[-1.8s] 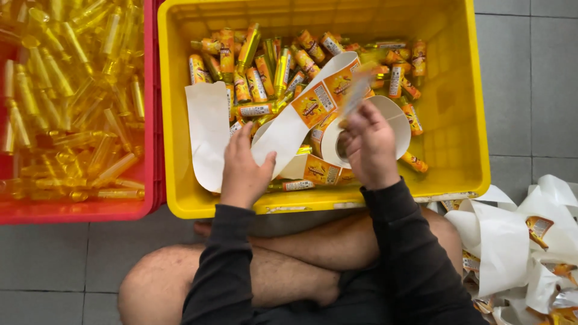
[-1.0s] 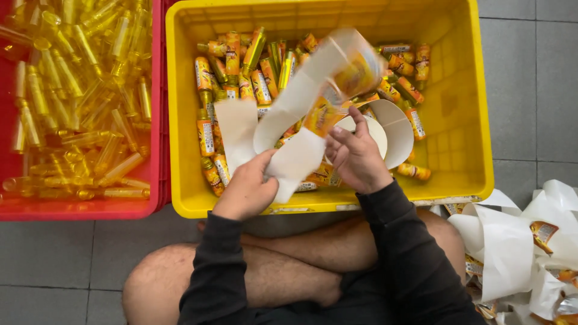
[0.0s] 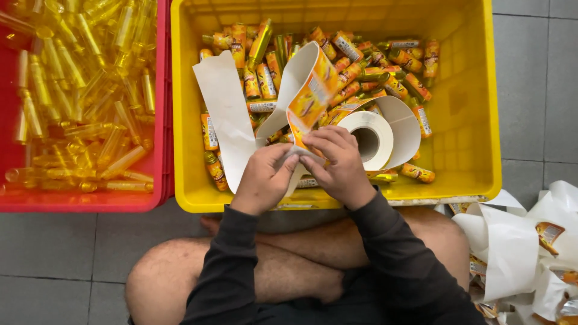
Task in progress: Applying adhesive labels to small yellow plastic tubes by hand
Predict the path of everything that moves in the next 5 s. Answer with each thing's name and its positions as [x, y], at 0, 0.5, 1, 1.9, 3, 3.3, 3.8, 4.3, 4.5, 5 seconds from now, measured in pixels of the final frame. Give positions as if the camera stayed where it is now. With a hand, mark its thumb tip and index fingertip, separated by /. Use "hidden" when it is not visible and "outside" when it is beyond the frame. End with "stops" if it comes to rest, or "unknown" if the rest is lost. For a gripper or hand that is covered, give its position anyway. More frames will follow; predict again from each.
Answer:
label roll's white backing strip: [294, 167] [303, 163] [255, 156] stops
orange adhesive label: [303, 143] [313, 145] [240, 143] [101, 139] [342, 144] [321, 138] [324, 142] [327, 141] [326, 141] [323, 144]
yellow plastic tube: hidden hidden hidden hidden [296, 150] [282, 130] [285, 128] [281, 135] [286, 135] [288, 139]
orange adhesive label: [309, 104] [303, 119] hidden hidden hidden hidden hidden hidden hidden hidden
left hand: [295, 156]/[302, 154] [292, 157]/[304, 156] [299, 177]/[277, 137] [112, 147]/[100, 132] [296, 162]/[275, 155] [267, 133]/[278, 121] [283, 140]/[285, 122] [290, 143]/[281, 123] [289, 141]/[277, 122] [289, 141]/[285, 119]
right hand: [299, 158]/[300, 139] [316, 146]/[308, 145] [381, 144]/[359, 128] [103, 134]/[108, 132] [337, 154]/[344, 135] [322, 146]/[327, 130] [323, 147]/[330, 133] stops

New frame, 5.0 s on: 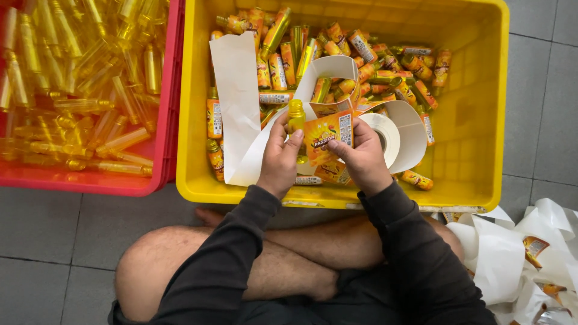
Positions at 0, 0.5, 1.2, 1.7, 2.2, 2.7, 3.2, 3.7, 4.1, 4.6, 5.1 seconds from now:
right hand: [331, 143]/[338, 129] [330, 143]/[337, 128] [329, 145]/[336, 130] [328, 145]/[334, 129] [328, 146]/[334, 129] [329, 146]/[335, 130] [328, 146]/[335, 130] [328, 146]/[335, 130] [328, 145]/[334, 130] [324, 143]/[330, 129] [321, 145]/[325, 134]

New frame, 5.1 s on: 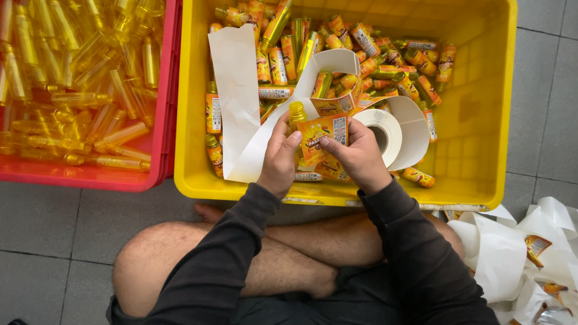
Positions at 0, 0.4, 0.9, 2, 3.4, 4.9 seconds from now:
orange adhesive label: [322, 138] [322, 139] [321, 140] [321, 139] [317, 148] [312, 166]
yellow plastic tube: [301, 135] [301, 135] [303, 136] [305, 138] [305, 146] [299, 165]
left hand: [296, 131]/[298, 104] [298, 134]/[300, 105] [301, 137]/[301, 107] [312, 142]/[306, 111] [305, 165]/[284, 132] unknown
right hand: [322, 140]/[327, 128] [321, 140]/[326, 128] [320, 141]/[324, 129] [322, 140]/[324, 129] [306, 161]/[316, 127] [303, 178]/[311, 142]

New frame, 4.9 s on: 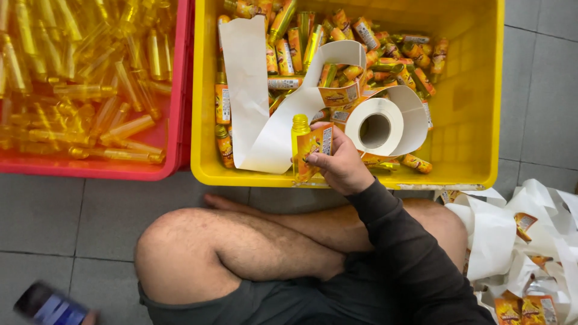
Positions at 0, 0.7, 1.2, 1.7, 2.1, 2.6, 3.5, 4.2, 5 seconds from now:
orange adhesive label: [314, 149] [313, 138] [311, 139] [305, 147] [305, 146] [303, 147] [305, 144] [336, 117] [322, 122]
yellow plastic tube: [302, 149] [302, 141] [298, 140] [293, 147] [293, 145] [292, 148] [294, 143] [327, 114] [315, 119]
right hand: [307, 161]/[312, 126] [306, 150]/[308, 120] [304, 152]/[307, 121] [300, 158]/[301, 127] [303, 155]/[302, 126] [300, 157]/[302, 126] [304, 155]/[302, 125] [330, 124]/[339, 98] [330, 121]/[333, 112]

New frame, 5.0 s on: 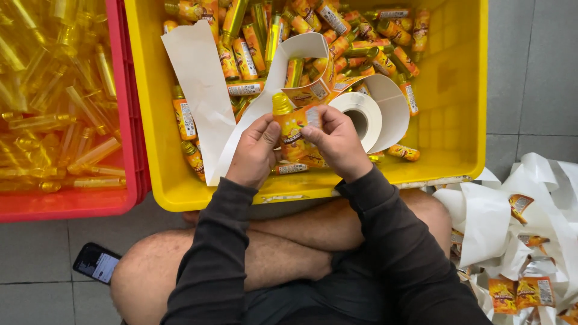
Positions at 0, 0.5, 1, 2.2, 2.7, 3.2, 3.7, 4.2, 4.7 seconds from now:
orange adhesive label: [296, 131] [296, 125] [282, 123] [275, 142] [302, 96] [335, 86] [367, 64] hidden hidden
yellow plastic tube: [288, 128] [294, 123] [279, 120] [268, 140] [302, 93] [336, 84] [367, 64] hidden hidden
left hand: [274, 124]/[285, 116] [292, 135]/[289, 120] [267, 120]/[276, 106] [266, 130]/[264, 129] [284, 128]/[263, 103] [280, 132]/[274, 124] [284, 139]/[278, 147] [255, 126]/[244, 104] [254, 129]/[236, 106]
right hand: [304, 130]/[307, 119] [295, 132]/[301, 115] [290, 139]/[295, 118] [289, 144]/[287, 131] [307, 115]/[309, 110] [320, 104]/[330, 98] [339, 100]/[355, 86] [329, 108]/[335, 103] [301, 146]/[296, 124]

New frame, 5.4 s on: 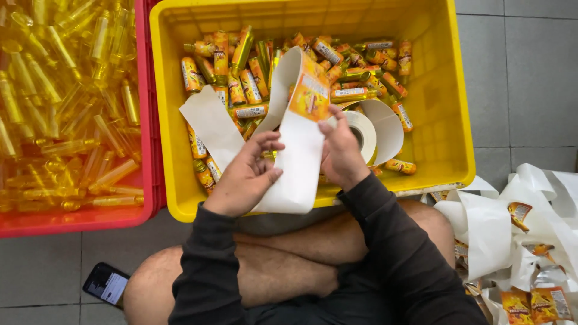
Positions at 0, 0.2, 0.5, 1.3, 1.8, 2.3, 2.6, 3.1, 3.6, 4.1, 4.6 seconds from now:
label roll's white backing strip: [298, 149] [296, 160] [290, 172] [286, 166] [284, 146] stops
orange adhesive label: [310, 99] [318, 115] [295, 137] [295, 148] [263, 159] [223, 172] [171, 151] [192, 141] [264, 119] [342, 111] [317, 132]
yellow plastic tube: hidden hidden hidden hidden hidden hidden hidden hidden [232, 177] [297, 141] [275, 131]
left hand: [278, 173]/[279, 136] [274, 183]/[277, 149] [287, 162]/[276, 142] [271, 156]/[285, 154] [281, 165]/[265, 113] [212, 201]/[196, 144] [122, 160]/[104, 138] [133, 135]/[98, 122] [244, 185]/[219, 185] [299, 165]/[290, 130] [284, 137]/[264, 116]
right hand: [322, 119]/[329, 103] [323, 124]/[336, 110] [295, 149]/[304, 122] [290, 155]/[285, 146] [378, 143]/[355, 119] [230, 176]/[235, 180] [176, 142]/[182, 161] [192, 151]/[189, 143] [245, 159]/[263, 120] [328, 137]/[345, 115] [317, 127]/[319, 136]

